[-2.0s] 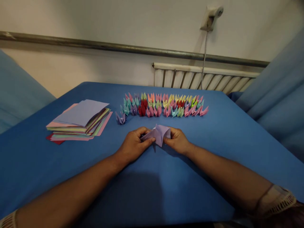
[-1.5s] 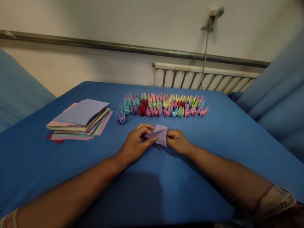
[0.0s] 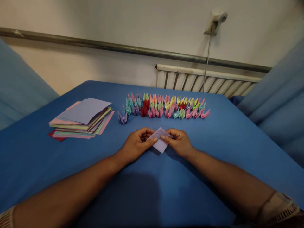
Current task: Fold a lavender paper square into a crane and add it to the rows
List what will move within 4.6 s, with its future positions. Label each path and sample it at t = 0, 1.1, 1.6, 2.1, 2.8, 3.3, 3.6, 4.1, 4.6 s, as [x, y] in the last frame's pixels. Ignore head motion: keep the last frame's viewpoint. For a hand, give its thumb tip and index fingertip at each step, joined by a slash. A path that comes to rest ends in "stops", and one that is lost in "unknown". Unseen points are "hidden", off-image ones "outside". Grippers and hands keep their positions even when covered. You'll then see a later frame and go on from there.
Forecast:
folded lavender paper: [161, 140] [156, 131] [157, 131] [157, 132] [156, 141] [156, 146] [156, 144] [156, 144] [157, 141]
left hand: [159, 139]/[156, 138] [153, 139]/[155, 135] [155, 136]/[152, 137] [154, 133]/[147, 126] [157, 135]/[154, 125] [156, 143]/[155, 141] [153, 150]/[154, 150] [152, 146]/[152, 147] [156, 151]/[158, 152]
right hand: [161, 136]/[163, 141] [163, 136]/[158, 133] [162, 137]/[163, 138] [161, 138]/[165, 125] [159, 145]/[159, 128] [167, 151]/[158, 144] [163, 150]/[159, 147] [161, 143]/[161, 139] [161, 143]/[158, 138]

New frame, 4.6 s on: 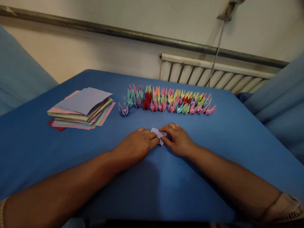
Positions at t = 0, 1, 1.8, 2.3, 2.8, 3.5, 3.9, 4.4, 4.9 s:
folded lavender paper: [158, 136] [153, 133] [152, 130] [152, 130] [151, 130] [151, 130] [151, 131] [150, 132] [149, 139]
left hand: [157, 146]/[159, 146] [149, 136]/[148, 137] [149, 135]/[150, 134] [149, 140]/[152, 139] [147, 148]/[153, 137] [150, 143]/[152, 133] [153, 145]/[154, 127] [152, 128]/[154, 120] [149, 138]/[148, 134]
right hand: [162, 138]/[159, 132] [162, 144]/[156, 136] [157, 134]/[158, 136] [161, 142]/[155, 136] [156, 144]/[152, 134] [156, 144]/[153, 133] [157, 144]/[152, 134] [157, 143]/[152, 134] [156, 143]/[151, 137]

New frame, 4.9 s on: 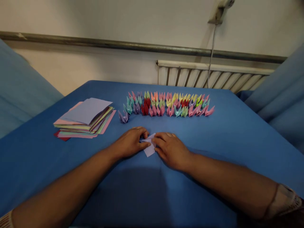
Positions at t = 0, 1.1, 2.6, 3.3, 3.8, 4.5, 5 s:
folded lavender paper: [150, 144] [156, 140] [159, 135] [155, 136] [155, 137] [153, 134] [153, 133]
left hand: [149, 143]/[148, 139] [155, 135]/[151, 140] [158, 144]/[156, 130] [157, 140]/[156, 126] [157, 137]/[156, 134] [149, 130]/[152, 129] [148, 128]/[154, 129]
right hand: [156, 148]/[152, 142] [159, 134]/[160, 140] [164, 129]/[161, 138] [160, 135]/[162, 140] [164, 129]/[163, 139] [162, 129]/[160, 136] [161, 131]/[161, 138]

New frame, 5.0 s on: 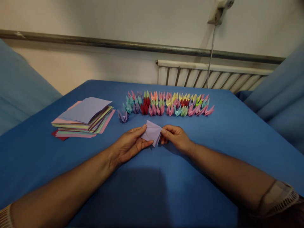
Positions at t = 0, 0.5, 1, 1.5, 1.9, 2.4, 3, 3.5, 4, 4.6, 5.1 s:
folded lavender paper: [152, 133] [153, 133] [153, 133] [153, 133] [154, 132] [156, 138] [156, 139] [160, 146] [163, 142] [158, 138] [156, 134]
left hand: [147, 128]/[153, 128] [149, 129]/[154, 128] [150, 130]/[153, 130] [150, 130]/[153, 130] [150, 131]/[152, 130] [153, 134]/[154, 136] [154, 135]/[153, 139] [155, 139]/[152, 135] [158, 143]/[155, 140] [152, 139]/[150, 136] [151, 136]/[149, 132]
right hand: [161, 130]/[160, 137] [161, 130]/[160, 137] [162, 129]/[160, 134] [162, 129]/[161, 136] [162, 129]/[161, 137] [159, 135]/[160, 139] [159, 134]/[161, 141] [159, 134]/[161, 138] [161, 130]/[162, 133] [161, 133]/[161, 131] [161, 134]/[160, 125]

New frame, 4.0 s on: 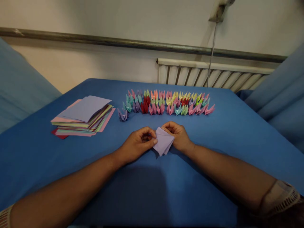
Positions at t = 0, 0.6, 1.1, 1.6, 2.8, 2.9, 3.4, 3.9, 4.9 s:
folded lavender paper: [163, 141] [158, 137] [156, 133] [157, 132] [153, 137] [155, 136] [156, 137] [154, 140] [156, 136]
left hand: [158, 141]/[155, 139] [152, 138]/[150, 134] [151, 135]/[149, 130] [151, 134]/[150, 130] [154, 137]/[153, 135] [152, 136]/[148, 136] [153, 135]/[150, 132] [149, 134]/[149, 133] [149, 132]/[150, 132]
right hand: [161, 128]/[162, 131] [161, 132]/[161, 130] [161, 132]/[160, 124] [165, 128]/[161, 131] [161, 139]/[157, 130] [162, 137]/[160, 127] [158, 138]/[156, 125] [153, 147]/[156, 125] [162, 135]/[157, 133]

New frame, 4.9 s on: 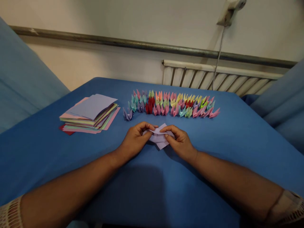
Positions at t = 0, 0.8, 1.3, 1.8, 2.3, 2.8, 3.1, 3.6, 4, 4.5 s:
folded lavender paper: [160, 136] [160, 132] [158, 132] [158, 135] [156, 138] [156, 141] [156, 141] [156, 141] [156, 140] [159, 137]
left hand: [154, 132]/[154, 132] [152, 130]/[152, 131] [155, 131]/[153, 129] [154, 136]/[157, 129] [154, 134]/[154, 132] [153, 136]/[154, 133] [154, 136]/[152, 133] [156, 139]/[157, 132] [155, 133]/[155, 129] [157, 132]/[154, 128]
right hand: [166, 135]/[161, 133] [168, 131]/[163, 129] [168, 135]/[162, 133] [166, 135]/[164, 134] [165, 137]/[163, 137] [163, 139]/[163, 137] [164, 138]/[164, 136] [163, 140]/[163, 135] [164, 138]/[164, 133] [164, 134]/[166, 125]

